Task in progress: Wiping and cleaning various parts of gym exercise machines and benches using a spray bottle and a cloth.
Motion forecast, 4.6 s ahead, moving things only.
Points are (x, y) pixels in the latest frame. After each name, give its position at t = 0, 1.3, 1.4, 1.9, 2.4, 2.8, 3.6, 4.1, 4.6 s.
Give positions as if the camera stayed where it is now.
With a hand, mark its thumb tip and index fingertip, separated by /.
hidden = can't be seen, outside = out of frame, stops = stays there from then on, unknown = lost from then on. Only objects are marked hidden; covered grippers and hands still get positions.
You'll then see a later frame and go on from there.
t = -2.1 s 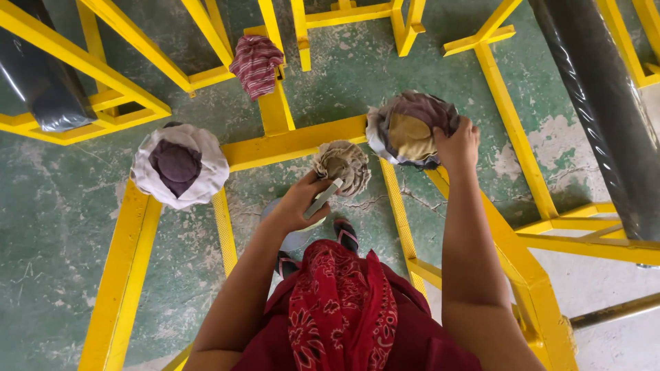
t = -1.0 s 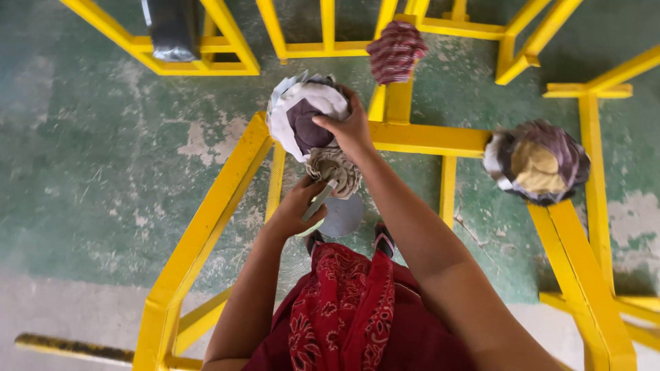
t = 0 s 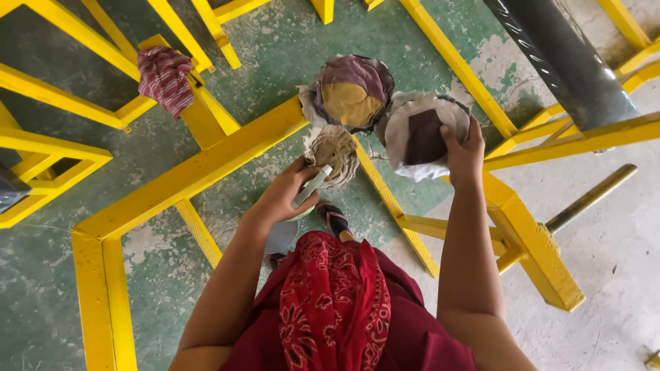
pale green spray bottle: (307, 194) (235, 254) (231, 256) (149, 262) (138, 255) (135, 256) (119, 272) (158, 217) (154, 213)
beige and black striped cloth: (332, 156) (243, 200) (241, 198) (241, 137) (247, 119) (155, 183) (115, 209) (151, 161) (153, 159)
red and white striped cloth: (165, 78) (165, 78) (165, 78) (165, 78) (165, 78) (165, 78) (165, 78) (168, 82) (197, 93)
left hand: (317, 194)/(323, 169) (245, 235)/(248, 220) (239, 237)/(240, 223) (148, 242)/(141, 226) (138, 239)/(127, 224) (138, 240)/(127, 226) (124, 251)/(114, 233) (158, 205)/(150, 185) (155, 204)/(153, 186)
right hand: (442, 129)/(460, 112) (255, 200)/(252, 198) (255, 193)/(251, 192) (235, 163)/(218, 136) (252, 142)/(235, 122) (181, 207)/(148, 192) (142, 207)/(144, 203) (159, 113)/(142, 83) (195, 91)/(199, 80)

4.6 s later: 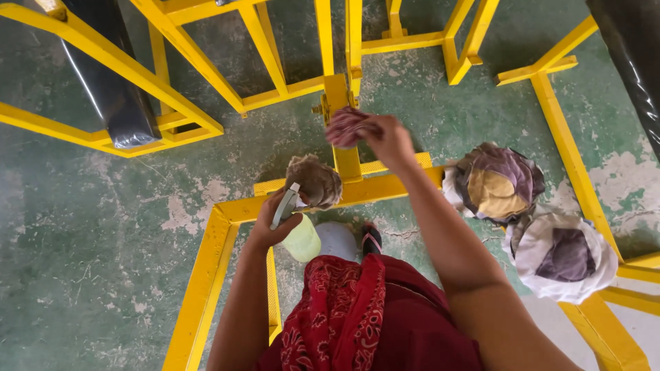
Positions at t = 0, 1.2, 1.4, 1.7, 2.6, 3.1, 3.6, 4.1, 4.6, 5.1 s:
pale green spray bottle: (295, 227) (308, 251) (301, 258) (304, 236) (300, 228) (298, 233) (295, 246) (301, 283) (312, 347) outside
beige and black striped cloth: (313, 181) (340, 206) (329, 202) (361, 168) (344, 85) (344, 147) (401, 186) (390, 194) (317, 300) (302, 251)
red and white striped cloth: (351, 128) (505, 182) stops
left hand: (299, 219)/(304, 204) (316, 250)/(321, 235) (317, 241)/(320, 231) (314, 225)/(318, 213) (312, 222)/(315, 210) (312, 223)/(316, 212) (311, 231)/(311, 224) (313, 267)/(310, 254) (320, 330)/(315, 313) outside/(291, 368)
right hand: (363, 133)/(370, 125) (363, 207)/(346, 202) (353, 207)/(343, 205) (348, 195)/(349, 174) (333, 81)/(334, 71) (342, 162)/(333, 150) (388, 208)/(382, 181) (379, 209)/(372, 185) (324, 288)/(312, 286) (307, 249)/(306, 229)

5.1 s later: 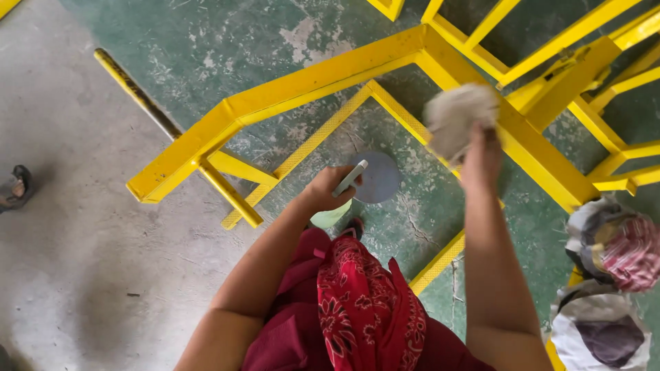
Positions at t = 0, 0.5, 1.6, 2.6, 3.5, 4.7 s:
pale green spray bottle: (336, 202) (279, 182) (134, 196) (269, 293) outside outside
beige and black striped cloth: (461, 122) (457, 77) (202, 135) (316, 313) outside outside
left hand: (352, 191)/(359, 181) (287, 178)/(295, 162) (142, 183)/(150, 178) (288, 312)/(308, 304) outside outside
right hand: (479, 121)/(480, 112) (424, 73)/(434, 52) (191, 169)/(184, 149) (332, 317)/(327, 296) outside outside

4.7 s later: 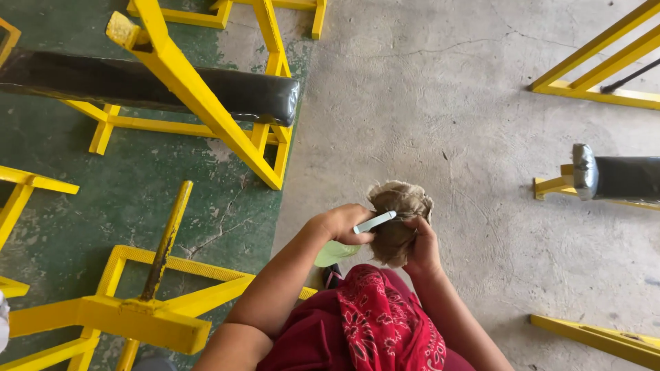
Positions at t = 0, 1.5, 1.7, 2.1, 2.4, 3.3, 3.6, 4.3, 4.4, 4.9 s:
pale green spray bottle: (345, 241) (360, 1) outside outside outside outside outside outside outside outside
beige and black striped cloth: (398, 220) outside outside outside outside outside outside outside outside outside
left hand: (370, 240)/(366, 229) outside outside outside outside outside outside outside outside outside
right hand: (411, 219)/(391, 212) outside outside outside outside outside outside outside outside outside

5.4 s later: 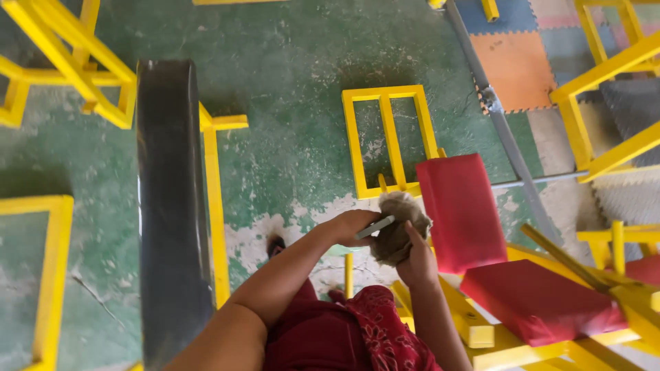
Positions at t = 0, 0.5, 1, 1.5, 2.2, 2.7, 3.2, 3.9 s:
pale green spray bottle: (371, 230) (302, 183) (198, 181) (171, 164) (177, 150) (174, 143) (171, 149) (165, 201)
beige and black striped cloth: (398, 227) (323, 178) (216, 153) (163, 113) (142, 74) (142, 54) (163, 124) (144, 172)
left hand: (370, 244)/(384, 224) (300, 197)/(309, 171) (206, 184)/(195, 171) (174, 162)/(166, 154) (184, 147)/(176, 146) (183, 138)/(173, 139) (176, 146)/(162, 142) (163, 190)/(154, 185)
right hand: (409, 223)/(396, 214) (335, 172)/(325, 166) (219, 150)/(215, 156) (162, 129)/(154, 122) (141, 91)/(127, 84) (154, 66)/(131, 60) (176, 125)/(154, 128) (148, 155)/(147, 162)

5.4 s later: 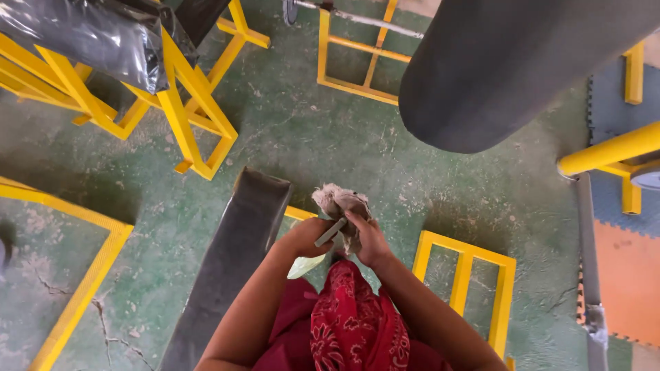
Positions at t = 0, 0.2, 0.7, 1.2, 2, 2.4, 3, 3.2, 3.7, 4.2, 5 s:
pale green spray bottle: (315, 253) (327, 242) (352, 185) (317, 97) (217, 12) outside outside outside outside outside (90, 27)
beige and black striped cloth: (343, 212) (354, 202) (388, 153) (341, 61) (253, 25) outside outside outside outside outside outside
left hand: (330, 247)/(339, 234) (342, 234)/(350, 226) (366, 184)/(376, 173) (329, 98)/(339, 80) (220, 1)/outside outside outside outside outside outside (92, 31)/(76, 27)
right hand: (351, 214)/(343, 210) (361, 201)/(355, 195) (393, 155)/(389, 148) (343, 64)/(342, 58) (257, 12)/(251, 20) outside outside outside outside outside/(78, 6) (11, 15)/(14, 18)

